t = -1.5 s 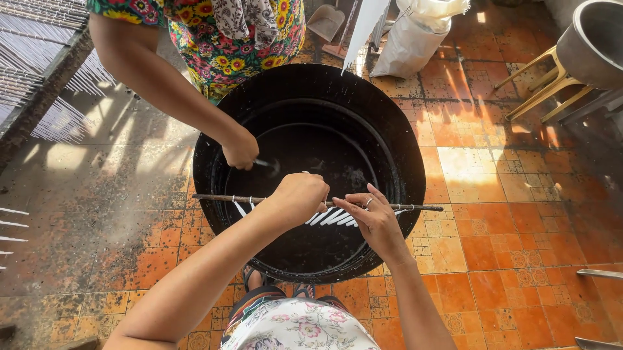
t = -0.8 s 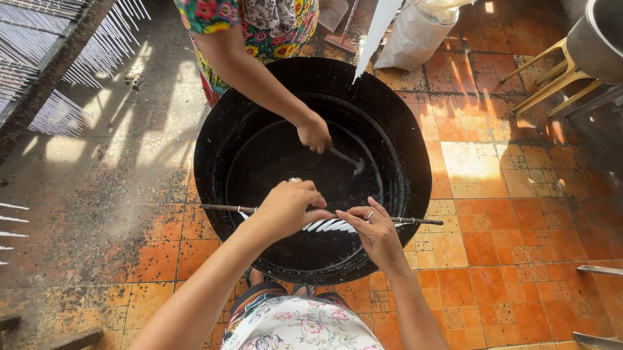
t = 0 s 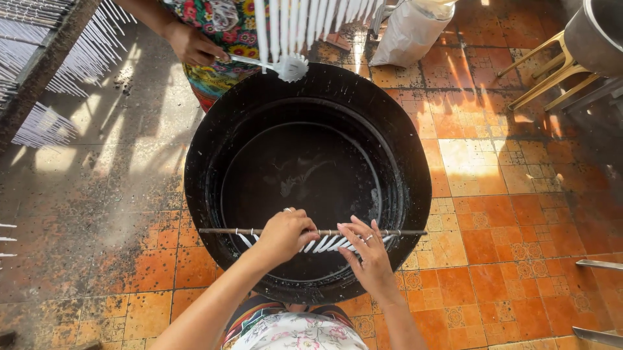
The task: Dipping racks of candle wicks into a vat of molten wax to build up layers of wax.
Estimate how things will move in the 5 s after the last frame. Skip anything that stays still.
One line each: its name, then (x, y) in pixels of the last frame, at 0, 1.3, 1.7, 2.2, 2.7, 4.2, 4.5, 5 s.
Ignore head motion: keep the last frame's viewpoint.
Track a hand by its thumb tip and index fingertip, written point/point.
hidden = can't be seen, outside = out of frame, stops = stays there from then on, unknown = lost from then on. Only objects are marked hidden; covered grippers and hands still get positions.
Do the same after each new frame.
rod of white dipped candles: (312, 235) (299, 187) (301, 196) (311, 199) (329, 208) (357, 197) (352, 199) (348, 214)
left hand: (319, 236)/(313, 235) (301, 193)/(300, 191) (305, 202)/(302, 200) (312, 201)/(309, 201) (331, 203)/(326, 199) (395, 164)/(369, 180) (395, 164)/(358, 176) (371, 198)/(357, 196)
right hand: (341, 249)/(339, 228) (336, 239)/(334, 226) (339, 240)/(336, 227) (351, 249)/(348, 232) (372, 211)/(371, 193) (558, 224)/(558, 207) (502, 227)/(505, 213) (395, 258)/(397, 257)

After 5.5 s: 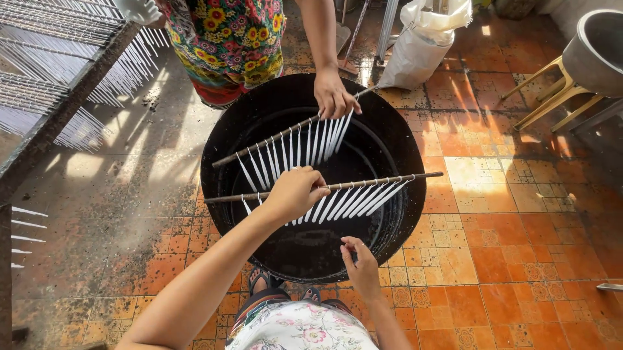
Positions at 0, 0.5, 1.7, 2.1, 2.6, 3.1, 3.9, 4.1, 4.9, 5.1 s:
rod of white dipped candles: (325, 194) (323, 211) (319, 215) (319, 213) (319, 214) (319, 214) (321, 217) (321, 218) (321, 224) (321, 224)
left hand: (329, 190)/(322, 191) (326, 212)/(322, 210) (322, 216)/(318, 216) (322, 214)/(318, 213) (322, 215)/(318, 214) (322, 216)/(317, 215) (322, 220)/(318, 218) (323, 220)/(319, 218) (322, 227)/(318, 226) (322, 227)/(317, 226)
right hand: (342, 249)/(342, 240) (339, 242)/(339, 240) (339, 238)/(337, 253) (338, 236)/(337, 251) (337, 236)/(336, 250) (337, 236)/(336, 250) (342, 236)/(338, 253) (349, 231)/(344, 235) (333, 229)/(334, 220) (333, 229)/(333, 219)

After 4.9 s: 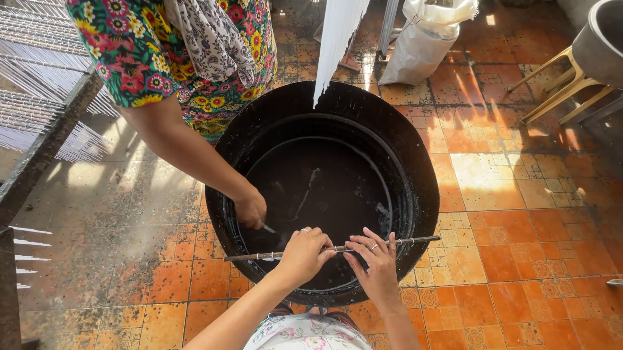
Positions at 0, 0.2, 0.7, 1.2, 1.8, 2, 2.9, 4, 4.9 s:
rod of white dipped candles: (333, 249) (333, 248) (332, 245) (332, 244) (330, 248) (328, 246) (319, 188) (313, 200) (326, 198)
left hand: (334, 251)/(329, 249) (334, 251)/(328, 249) (333, 248)/(328, 246) (333, 247)/(328, 245) (332, 251)/(326, 250) (329, 250)/(325, 249) (322, 186)/(317, 185) (313, 205)/(311, 204) (327, 197)/(323, 198)
right hand: (346, 255)/(346, 245) (345, 255)/(345, 245) (361, 246)/(356, 238) (382, 259)/(381, 249) (375, 257)/(382, 251) (372, 256)/(379, 248) (367, 250)/(372, 243) (364, 251)/(370, 245) (349, 277)/(347, 266)

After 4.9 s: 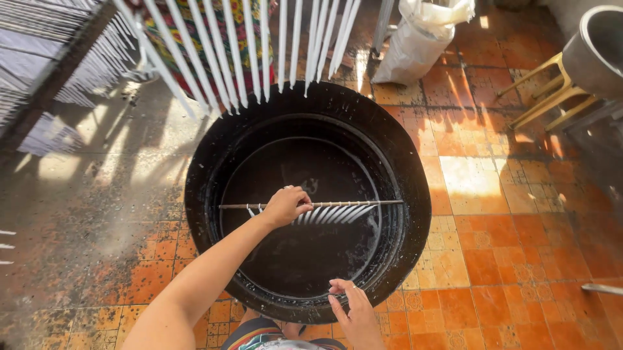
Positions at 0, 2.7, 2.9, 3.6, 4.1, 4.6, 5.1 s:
rod of white dipped candles: (311, 208) hidden (421, 160) (341, 200) (308, 190) (301, 198) (298, 226)
right hand: (332, 296)/(331, 284) (332, 305)/(330, 291) (333, 306)/(331, 292) (339, 301)/(337, 292) (343, 296)/(342, 286) (344, 279)/(342, 270) (346, 277)/(345, 268)

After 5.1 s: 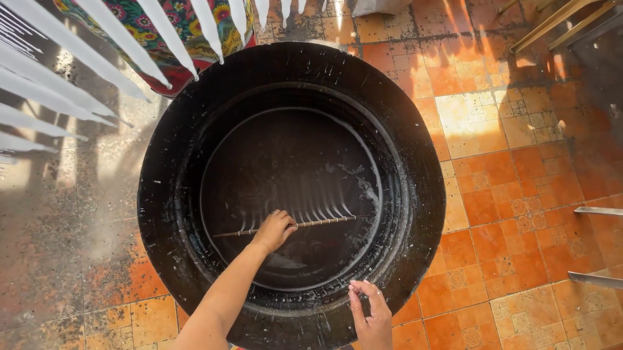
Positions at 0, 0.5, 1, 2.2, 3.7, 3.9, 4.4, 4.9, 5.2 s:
rod of white dipped candles: (290, 222) (304, 228) (338, 275) outside hidden hidden hidden hidden hidden
left hand: (296, 227)/(294, 225) (306, 231)/(301, 230) (341, 265)/(331, 259) outside/(359, 342) unknown
right hand: (353, 294)/(351, 283) (354, 304)/(351, 291) (345, 309)/(340, 296) (338, 338)/(333, 319) outside outside outside outside outside/(6, 283)

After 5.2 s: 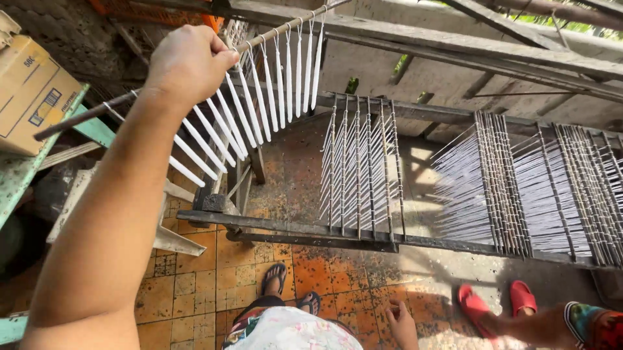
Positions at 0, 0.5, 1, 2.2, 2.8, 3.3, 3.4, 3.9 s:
rod of white dipped candles: (236, 87) (268, 115) (268, 132) (261, 147) (266, 143) stops
left hand: (238, 55)/(227, 63) (266, 108)/(263, 115) (264, 131)/(263, 139) (262, 148)/(262, 153) (304, 152)/(304, 151) (339, 170)/(335, 170) (339, 170)/(336, 171) (335, 157)/(330, 159)
right hand: (388, 307)/(389, 303) (370, 320)/(374, 320) (369, 320)/(373, 323) (361, 308)/(367, 308) (383, 222)/(404, 212) (340, 199)/(339, 177) (342, 200)/(340, 178) (343, 203)/(344, 180)

